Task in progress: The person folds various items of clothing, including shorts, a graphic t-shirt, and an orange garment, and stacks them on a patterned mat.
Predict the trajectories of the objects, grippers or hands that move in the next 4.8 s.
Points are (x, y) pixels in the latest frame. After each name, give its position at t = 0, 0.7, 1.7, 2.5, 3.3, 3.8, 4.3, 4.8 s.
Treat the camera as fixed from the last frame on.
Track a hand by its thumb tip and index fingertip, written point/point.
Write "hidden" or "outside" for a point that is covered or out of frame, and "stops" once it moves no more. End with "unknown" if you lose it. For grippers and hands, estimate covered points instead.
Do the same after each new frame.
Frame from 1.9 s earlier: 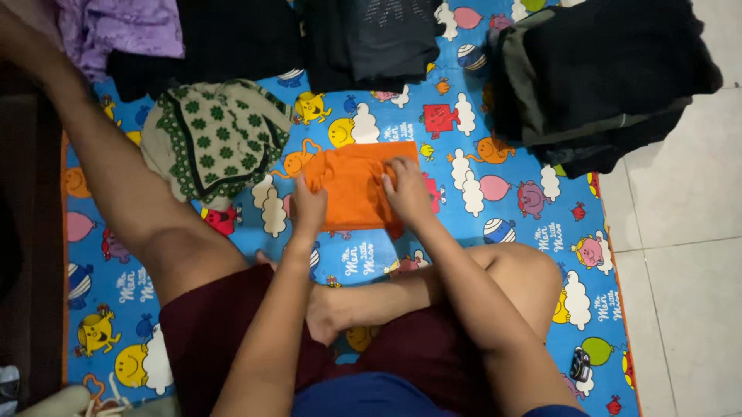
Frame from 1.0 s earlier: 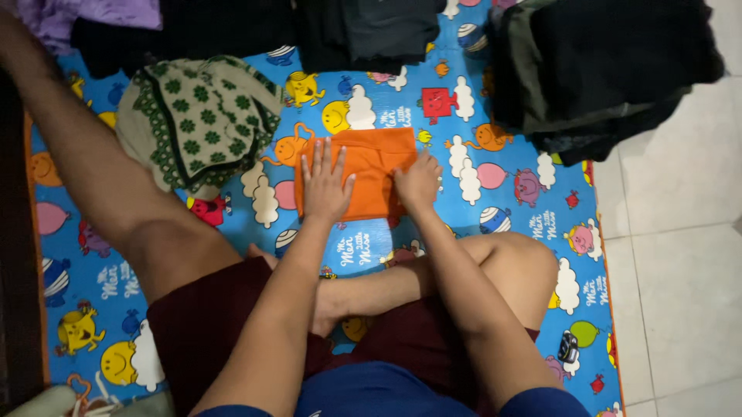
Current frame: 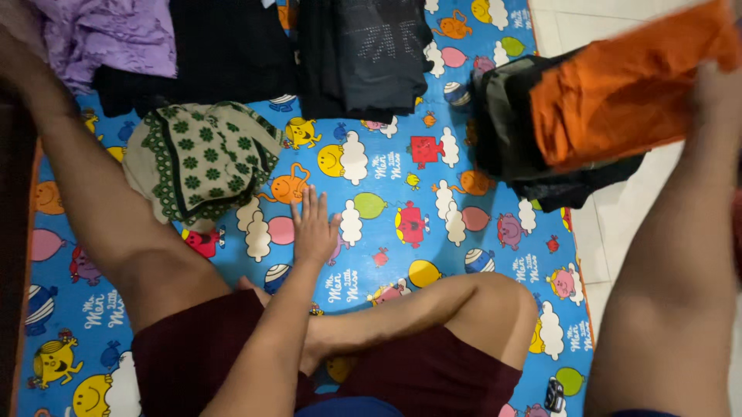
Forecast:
orange garment: (474, 168) (605, 134) stops
dark gray graphic t-shirt: (380, 56) (380, 56) (386, 183) (406, 189) (407, 189) (386, 201) stops
left hand: (340, 214)/(324, 192) (344, 215)/(327, 190) (354, 228)/(332, 198) (362, 230)/(324, 208) (395, 229)/(396, 216) (312, 237)/(284, 240) (310, 217)/(291, 198) (295, 224)/(275, 223)

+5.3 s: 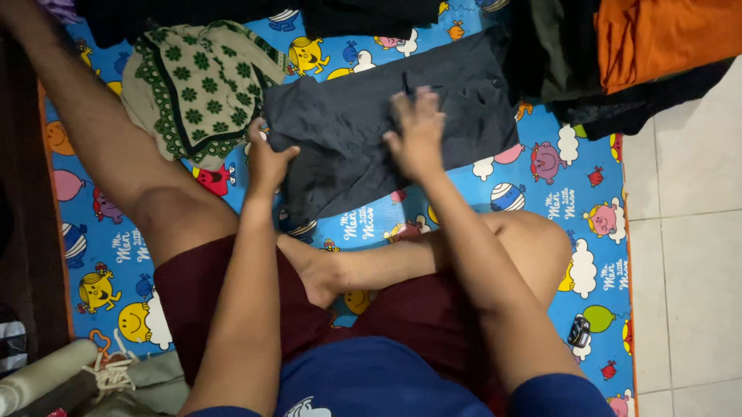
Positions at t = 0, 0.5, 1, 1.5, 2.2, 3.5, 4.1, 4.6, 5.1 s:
dark gray graphic t-shirt: (388, 125) (417, 117) (421, 116) (423, 116) (408, 126) (401, 136) (400, 138) (443, 110) hidden
left hand: (298, 146)/(260, 118) (374, 138)/(362, 90) (368, 154)/(341, 140) (364, 152)/(345, 141) (409, 160)/(400, 126) (389, 166)/(380, 130) (363, 156)/(342, 130) stops
right hand: (393, 134)/(402, 97) (393, 119)/(382, 118) (388, 132)/(396, 97) (409, 128)/(421, 103) (457, 111)/(488, 86) (455, 109)/(485, 95) (432, 123)/(451, 126) (468, 91)/(485, 69) unknown

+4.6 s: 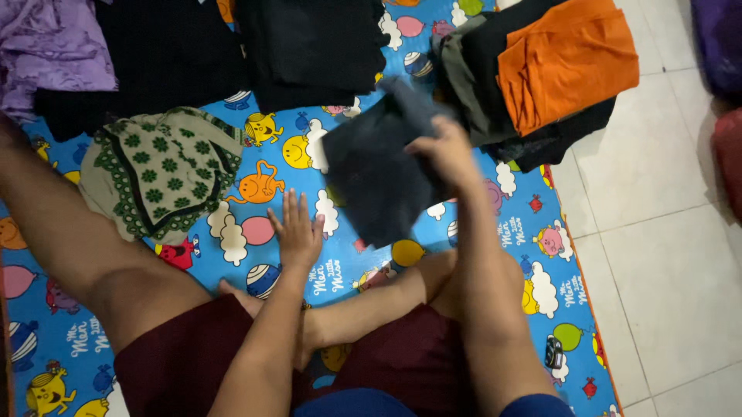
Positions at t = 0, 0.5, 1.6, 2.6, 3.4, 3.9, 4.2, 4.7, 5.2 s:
dark gray graphic t-shirt: (388, 164) hidden (565, 73) stops
black garment: (315, 46) (315, 46) (317, 46) (364, 169) (340, 178) (340, 174) (353, 178) stops
left hand: (324, 214)/(305, 194) (322, 213)/(305, 193) (321, 208)/(303, 189) (329, 222)/(307, 196) (297, 179)/(292, 186) (264, 193)/(265, 186) (246, 199)/(227, 190) (306, 221)/(290, 194) (320, 191)/(304, 182)

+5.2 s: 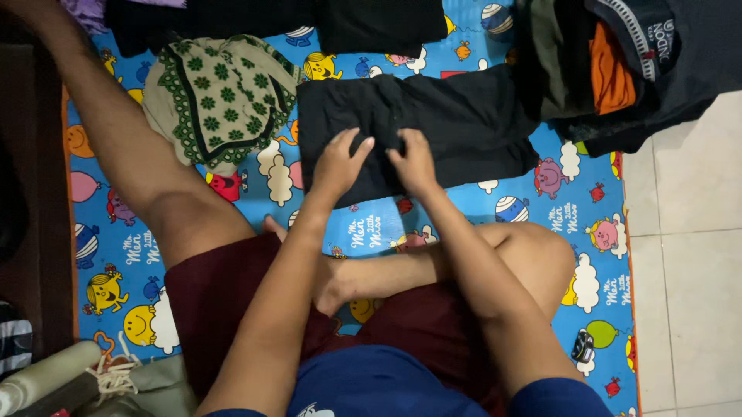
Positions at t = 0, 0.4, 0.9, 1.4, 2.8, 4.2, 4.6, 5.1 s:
black garment: (415, 133) (415, 133) (411, 131) (414, 131) (446, 121) (433, 141) (432, 139) (434, 126)
left hand: (374, 141)/(357, 130) (342, 143)/(324, 133) (355, 114)/(341, 94) (327, 143)/(303, 130) (414, 149)/(405, 119) (388, 193)/(383, 163) (385, 193)/(382, 165) (388, 194)/(383, 169)
right hand: (388, 153)/(396, 136) (343, 179)/(338, 165) (411, 130)/(408, 129) (404, 148)/(407, 132) (481, 111)/(490, 95) (463, 135)/(483, 136) (463, 128)/(475, 128) (456, 114)/(463, 105)

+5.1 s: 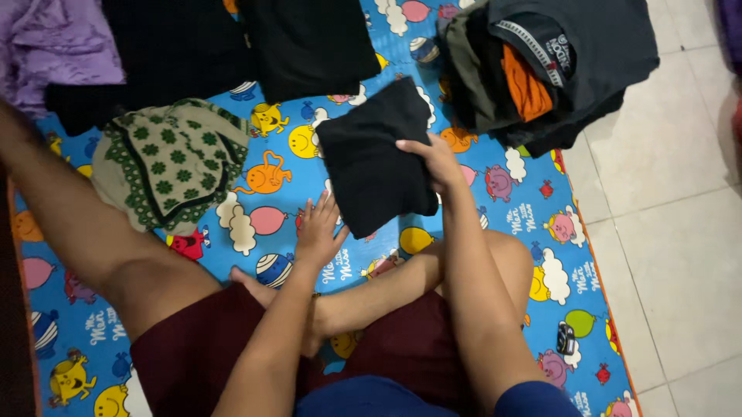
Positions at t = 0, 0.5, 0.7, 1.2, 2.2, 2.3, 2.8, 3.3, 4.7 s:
black garment: (378, 156) (539, 43) (630, 13) (578, 15) (575, 40) stops
black shorts: (311, 44) (311, 44) (311, 44) (311, 44) (342, 31) (345, 47) (350, 111) (359, 120) (305, 133)
left hand: (350, 226)/(342, 203) (351, 222)/(343, 195) (350, 219)/(342, 192) (346, 216)/(338, 192) (317, 70)/(324, 77) (295, 107)/(299, 128) (314, 175)/(316, 176) (335, 185)/(310, 149) (245, 195)/(246, 208)
right hand: (395, 143)/(402, 133) (630, 2)/outside outside (570, 66)/(593, 63) (413, 126)/(400, 128) (422, 124)/(407, 128) (390, 139)/(395, 145) (411, 144)/(411, 148) (374, 72)/(383, 66)

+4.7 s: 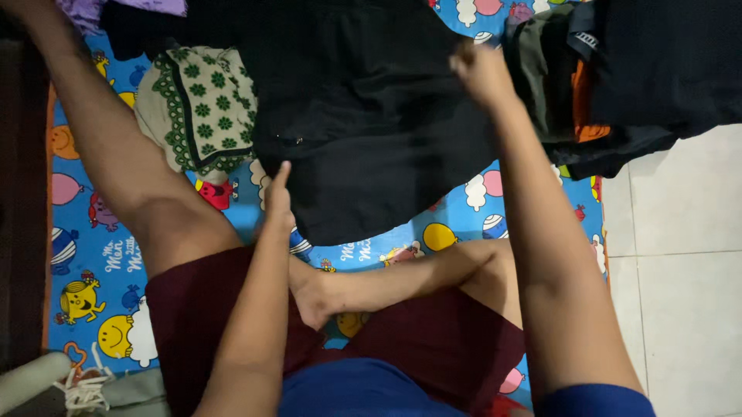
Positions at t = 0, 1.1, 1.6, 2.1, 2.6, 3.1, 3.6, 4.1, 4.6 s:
black shorts: (369, 110) (381, 128) (410, 152) (413, 153) (381, 120) (390, 132) (407, 154) (403, 147) (391, 156)
left hand: (291, 161)/(285, 173) (318, 184)/(264, 145) (328, 222)/(327, 156) (293, 193)/(305, 182) (294, 166)/(261, 141) (300, 186)/(271, 146) (305, 112)/(302, 111) (298, 167)/(275, 172) (272, 174)/(257, 170)
right hand: (447, 63)/(457, 58) (492, 209)/(515, 206) (604, 182)/(599, 172) (652, 111)/(649, 108) (490, 122)/(500, 117) (493, 165)/(500, 165) (502, 181)/(522, 171) (508, 173)/(520, 169) (500, 203)/(514, 198)

